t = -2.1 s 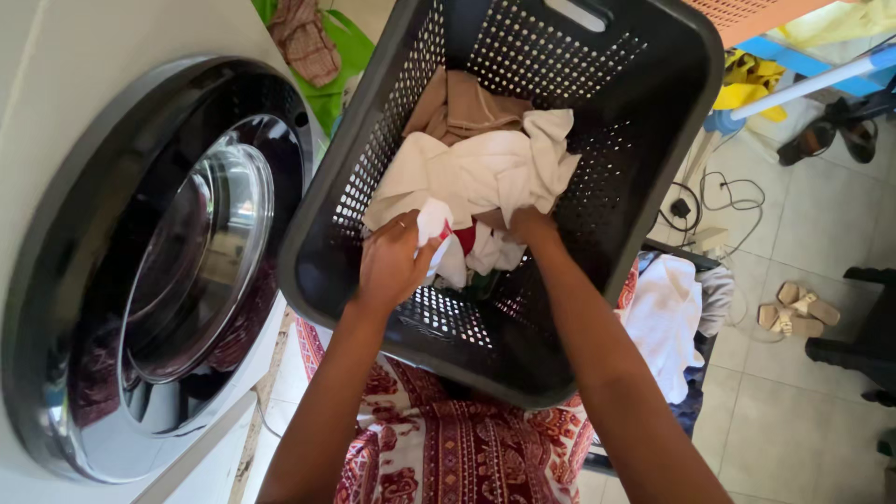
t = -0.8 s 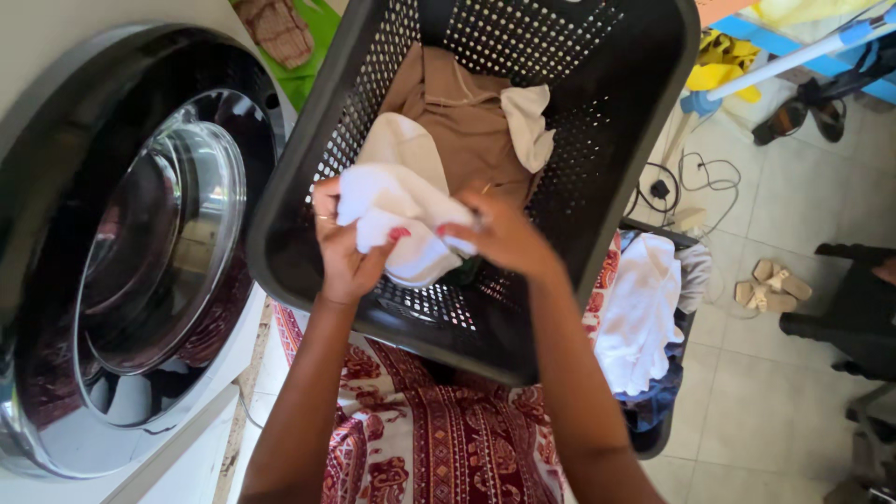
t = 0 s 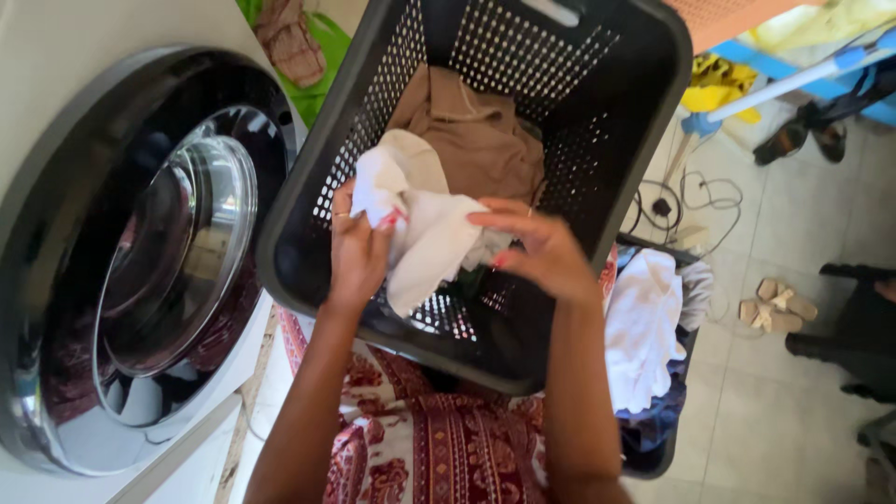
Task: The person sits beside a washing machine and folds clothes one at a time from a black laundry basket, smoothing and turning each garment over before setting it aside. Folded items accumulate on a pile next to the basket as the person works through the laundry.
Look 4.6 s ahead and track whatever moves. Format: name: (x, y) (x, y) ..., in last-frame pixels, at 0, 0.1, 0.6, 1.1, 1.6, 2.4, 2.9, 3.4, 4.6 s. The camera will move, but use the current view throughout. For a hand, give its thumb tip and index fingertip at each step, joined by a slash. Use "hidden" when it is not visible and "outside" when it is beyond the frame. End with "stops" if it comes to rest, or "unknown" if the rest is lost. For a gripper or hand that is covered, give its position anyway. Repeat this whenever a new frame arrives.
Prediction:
bunch of white socks: (417, 227) (418, 233) (476, 251) (771, 370) (644, 286) stops
white socks with red logo: (413, 157) (413, 157) (413, 157) (413, 157) (406, 191) (415, 179) (396, 222) (398, 216) (406, 201)
left hand: (394, 223)/(396, 205) (406, 234)/(411, 208) (469, 254)/(473, 224) (496, 271)/(502, 237) (381, 220)/(378, 192) (428, 214)/(348, 146) (389, 215)/(369, 194) (384, 212)/(374, 209) (404, 210)/(403, 192)
right hand: (485, 259)/(470, 223) (466, 273)/(454, 224) (483, 284)/(514, 210) (774, 391)/(895, 418) (615, 267)/(631, 242) (438, 175)/(438, 163) (459, 223)/(463, 210) (471, 184)/(480, 171) (452, 209)/(439, 168)

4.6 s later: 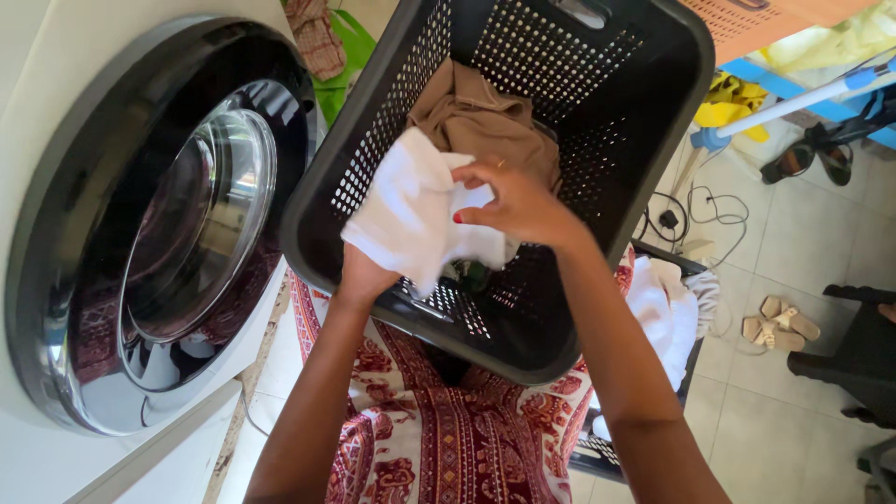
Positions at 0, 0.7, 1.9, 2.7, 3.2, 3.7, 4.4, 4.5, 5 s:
white socks with red logo: (413, 210) (427, 220) (492, 208) (466, 209) (529, 186) (799, 389) (679, 335) stops
off-white cloth: (487, 260) (487, 260) (487, 260) (487, 260) (487, 260) (487, 260) (505, 234) (515, 241) (747, 264)
left hand: (410, 219)/(411, 201) (417, 207)/(404, 210) (459, 190)/(456, 139) (440, 133)/(398, 61) (521, 161)/(511, 88) (571, 283)/(575, 223) (511, 233)/(504, 212) (524, 228)/(516, 214) (501, 248)/(502, 220)
right hand: (460, 222)/(449, 178) (497, 257)/(507, 245) (591, 179)/(600, 161) (580, 127)/(578, 112) (508, 215)/(610, 124) (798, 371)/outside (576, 305)/(608, 256) (536, 293)/(581, 244) (879, 386)/outside

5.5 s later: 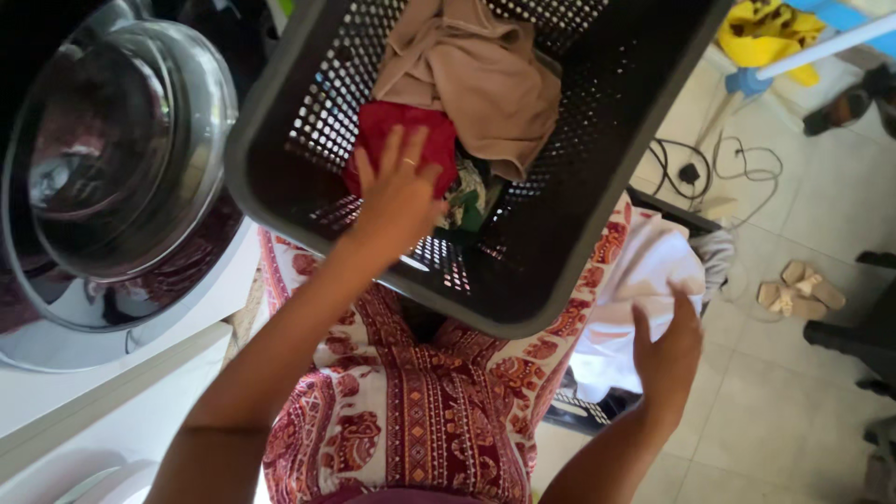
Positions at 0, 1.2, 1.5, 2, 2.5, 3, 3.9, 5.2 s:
crimson red garment: (403, 140) (496, 113) (498, 107) (536, 112) (491, 111) (457, 91) (463, 103) (465, 67)
left hand: (443, 211)/(434, 175) (448, 60)/outside outside (555, 57)/outside outside outside (479, 90)/outside (495, 88)/outside
right hand: (634, 308)/(670, 286) (501, 67)/outside (651, 0)/outside outside (514, 113)/(508, 97) (499, 102)/(502, 63) (481, 112)/(530, 27) (454, 135)/(462, 87)

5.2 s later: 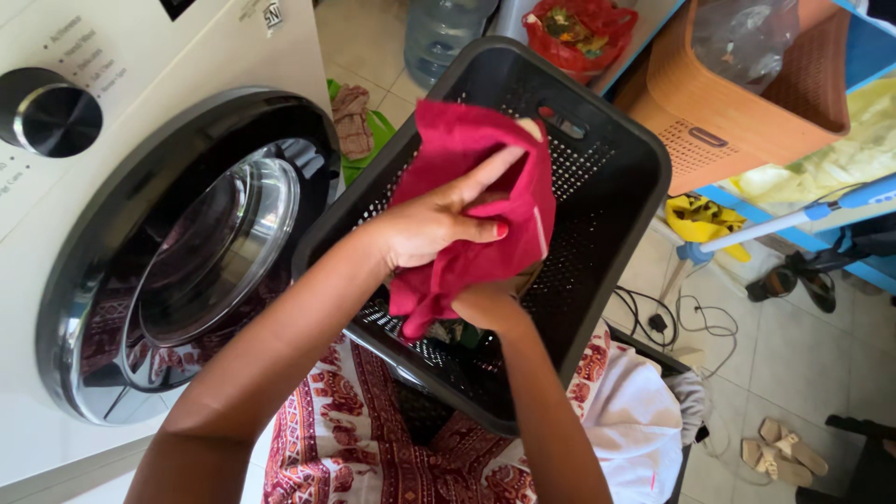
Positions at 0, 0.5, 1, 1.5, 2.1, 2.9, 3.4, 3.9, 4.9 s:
crimson red garment: (473, 217) (472, 216) (514, 290) (471, 261) (529, 258) (453, 270) (459, 233) (479, 272) (500, 282)
left hand: (500, 232)/(517, 147) (421, 154)/(428, 144) (501, 242)/(494, 157) (494, 211)/(507, 209) (399, 229)/(401, 193) (465, 225)/(476, 218) (374, 171)/(394, 175) (466, 265)/(445, 234) (450, 300)/(466, 224)
right hand: (457, 267)/(466, 232) (638, 240)/(674, 214) (528, 224)/(537, 196) (462, 280)/(460, 271) (665, 234)/(715, 209) (486, 282)/(481, 268) (579, 231)/(591, 218) (527, 251)/(520, 229) (535, 296)/(533, 278)

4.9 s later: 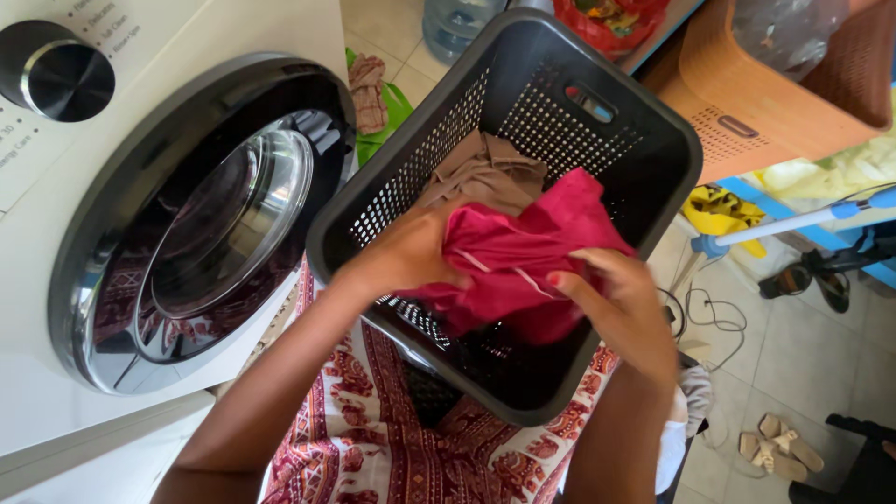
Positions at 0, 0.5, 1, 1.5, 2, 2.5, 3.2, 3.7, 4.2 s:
crimson red garment: (521, 263) (526, 266) (470, 261) (457, 241) (476, 245) (493, 305) (485, 306) (500, 266) (475, 290)
left hand: (468, 278)/(489, 201) (486, 242)/(500, 209) (498, 206)/(508, 194) (467, 225)/(474, 209) (431, 201)/(420, 195) (471, 244)/(449, 208) (480, 248)/(461, 187) (486, 260)/(480, 235) (498, 254)/(484, 226)
right hand: (556, 279)/(554, 261) (524, 276)/(554, 238) (600, 279)/(597, 282) (482, 283)/(484, 271) (609, 278)/(657, 251) (513, 281)/(506, 269) (533, 317)/(539, 257) (575, 297)/(572, 295) (480, 287)/(487, 244)

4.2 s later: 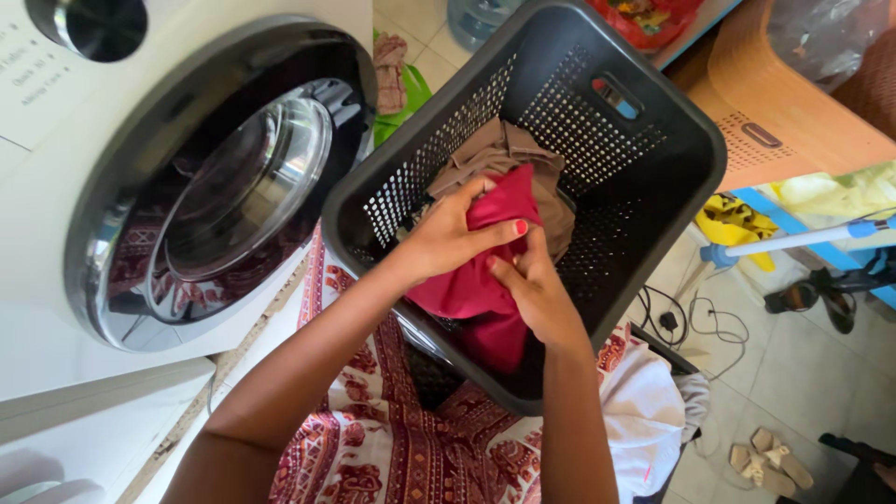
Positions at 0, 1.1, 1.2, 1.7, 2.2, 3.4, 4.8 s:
crimson red garment: (483, 273) (497, 235) (523, 234) (463, 237) (494, 230) (607, 451) (607, 451)
light brown garment: (504, 161) (504, 161) (504, 161) (504, 161) (504, 161) (504, 161) (596, 156)
left hand: (515, 231)/(501, 203) (456, 202)/(466, 173) (474, 214)/(487, 189) (481, 204)/(491, 188) (519, 255)/(515, 222) (480, 288)/(486, 255) (502, 233)/(486, 165)
right hand: (492, 265)/(502, 223) (573, 221)/(582, 212) (610, 213)/(624, 205) (495, 272)/(491, 255) (482, 291)/(550, 228) (630, 466)/(694, 464) (836, 135)/(866, 123)

